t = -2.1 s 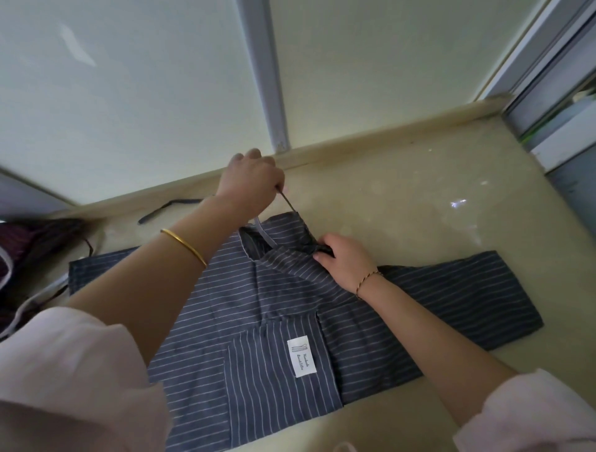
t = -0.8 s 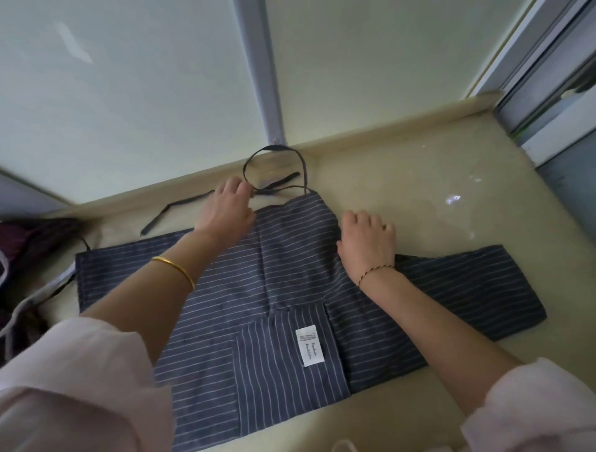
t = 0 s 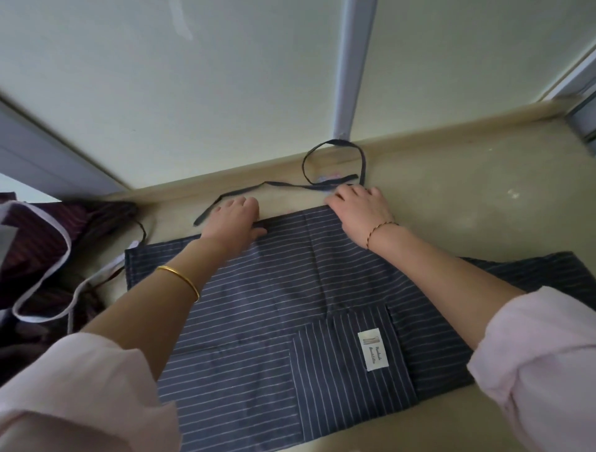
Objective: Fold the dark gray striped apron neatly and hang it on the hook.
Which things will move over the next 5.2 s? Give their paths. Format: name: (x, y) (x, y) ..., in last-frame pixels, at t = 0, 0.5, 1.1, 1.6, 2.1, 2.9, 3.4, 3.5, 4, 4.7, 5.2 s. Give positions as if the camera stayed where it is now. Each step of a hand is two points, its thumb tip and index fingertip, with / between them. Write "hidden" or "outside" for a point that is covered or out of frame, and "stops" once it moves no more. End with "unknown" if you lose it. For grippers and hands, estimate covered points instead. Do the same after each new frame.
dark gray striped apron: (326, 317) (322, 278) (360, 304) (368, 309) (357, 293) (365, 276) (365, 278) (364, 281) (380, 290) (392, 305) (464, 284)
left hand: (264, 226)/(254, 214) (237, 194)/(236, 184) (281, 356)/(271, 337) (381, 325)/(394, 271) (392, 305)/(391, 261) (401, 322)/(403, 321) (397, 335)/(402, 332) (395, 329)/(404, 327) (177, 300)/(171, 287) (257, 248)/(245, 243) (404, 234)/(382, 219)
right hand: (345, 217)/(329, 197) (383, 156)/(376, 152) (420, 350)/(400, 322) outside/(492, 445) (407, 280)/(417, 245) (450, 269)/(456, 236) (448, 265)/(454, 238) (461, 265)/(463, 239) (317, 285)/(328, 251) (325, 307)/(311, 268) (498, 296)/(490, 297)

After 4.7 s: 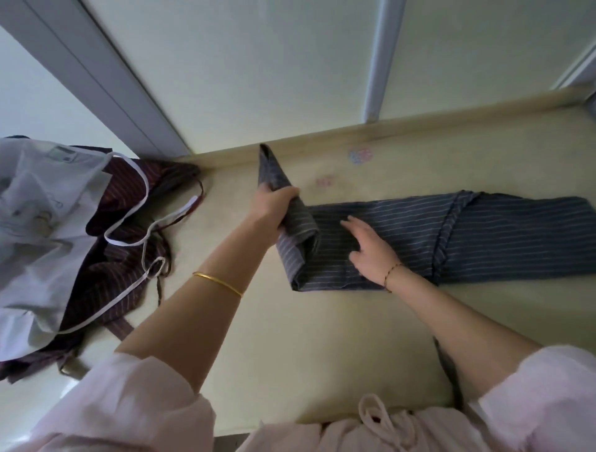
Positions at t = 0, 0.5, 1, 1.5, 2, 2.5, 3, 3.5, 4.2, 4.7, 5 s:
dark gray striped apron: (410, 240) (476, 236) (388, 232) (362, 229) (370, 230) (366, 244) (386, 252) stops
left hand: (298, 190)/(288, 188) (422, 190)/(403, 182) (327, 220)/(314, 217) (351, 185)/(341, 176) (366, 228)/(358, 203) (336, 220)/(339, 204) (365, 268)/(367, 262) (367, 318)/(374, 310) (340, 195)/(371, 223) (346, 232)/(340, 247) (344, 229)/(340, 245)
right hand: (350, 251)/(339, 219) (507, 247)/(501, 252) (425, 233)/(422, 240) (433, 209)/(428, 224) (460, 219)/(476, 215) (377, 241)/(380, 220) (400, 259)/(387, 246) (411, 257)/(388, 247) (418, 239)/(417, 236) (415, 232)/(419, 243) (430, 237)/(434, 255)

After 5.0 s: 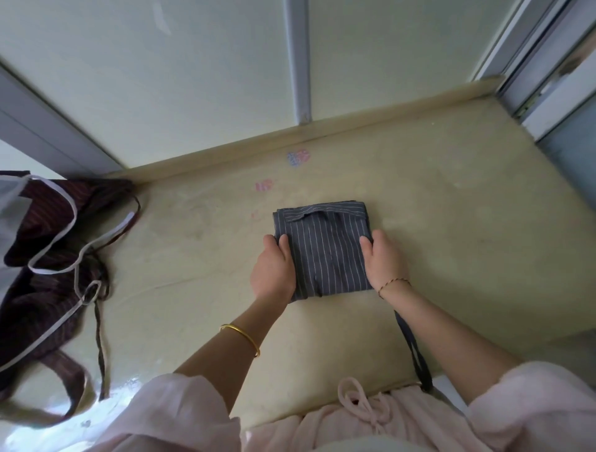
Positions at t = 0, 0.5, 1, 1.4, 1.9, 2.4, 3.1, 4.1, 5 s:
dark gray striped apron: (324, 250) (324, 249) (331, 248) (324, 253) (325, 255) (331, 224) (326, 240) (325, 266) (334, 275)
left hand: (281, 234)/(280, 249) (283, 222)/(278, 224) (321, 226)/(321, 205) (309, 215)/(302, 198) (310, 220)/(298, 203) (313, 192)/(310, 181) (321, 265)/(313, 255) (294, 251)/(291, 251) (342, 251)/(334, 236)
right hand: (364, 233)/(369, 250) (359, 233)/(369, 244) (389, 190)/(406, 201) (331, 218)/(333, 201) (328, 223)/(333, 212) (337, 185)/(344, 178) (365, 263)/(367, 258) (353, 237)/(364, 238) (403, 259)/(395, 250)

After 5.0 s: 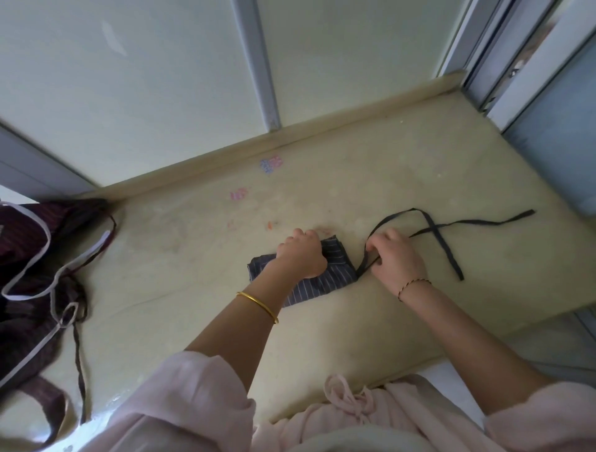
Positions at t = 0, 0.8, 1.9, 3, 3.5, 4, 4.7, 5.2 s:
dark gray striped apron: (312, 279) (315, 250) (322, 225) (321, 236) (335, 220) (322, 256) (325, 264) (322, 264)
left hand: (317, 255)/(309, 240) (310, 223)/(324, 230) (295, 215)/(292, 220) (301, 212)/(301, 220) (295, 194)/(288, 199) (298, 236)/(294, 246) (321, 245)/(338, 241) (326, 239)/(330, 245)
right hand: (378, 258)/(370, 249) (323, 231)/(327, 247) (318, 214)/(332, 212) (339, 218)/(337, 235) (345, 253)/(341, 255) (305, 260)/(332, 248) (337, 245)/(340, 254) (325, 215)/(320, 235)

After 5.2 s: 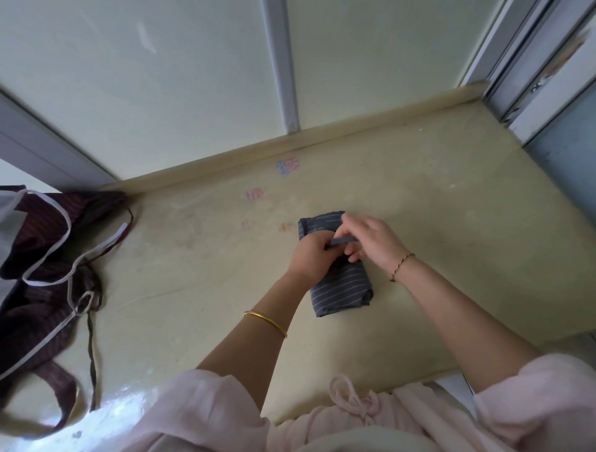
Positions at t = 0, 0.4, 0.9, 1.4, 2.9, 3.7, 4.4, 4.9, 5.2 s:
left hand: (341, 243)/(344, 250) (328, 229)/(333, 235) (324, 252)/(330, 233) (341, 255)/(338, 254) (358, 242)/(359, 249) (355, 248)/(351, 244) (342, 241)/(351, 238) (345, 249)/(342, 242) (339, 250)/(336, 250)
right hand: (341, 219)/(335, 239) (349, 240)/(345, 231) (340, 242)/(336, 246) (347, 248)/(354, 253) (371, 223)/(360, 229) (360, 256)/(362, 259) (359, 247)/(353, 250) (357, 249)/(348, 247) (356, 249)/(353, 250)

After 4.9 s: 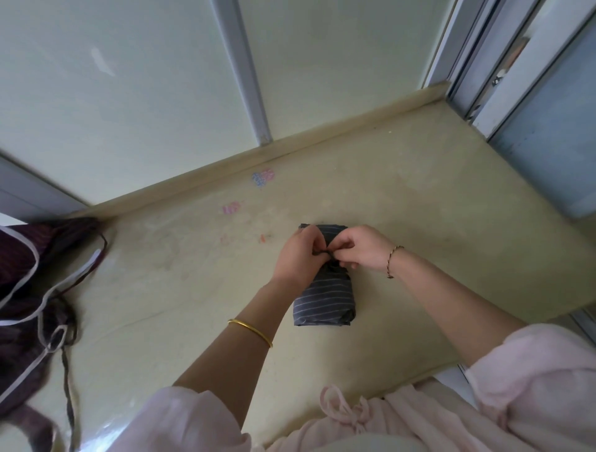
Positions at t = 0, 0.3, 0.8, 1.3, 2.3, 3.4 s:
dark gray striped apron: (326, 278) (324, 278) (322, 276) (282, 235) hidden outside
left hand: (324, 255)/(321, 249) (319, 257)/(316, 257) (303, 270)/(302, 270) (279, 222)/(282, 217) unknown
right hand: (337, 254)/(328, 253) (336, 254)/(332, 255) (341, 253)/(346, 256) (288, 230)/(284, 210) unknown

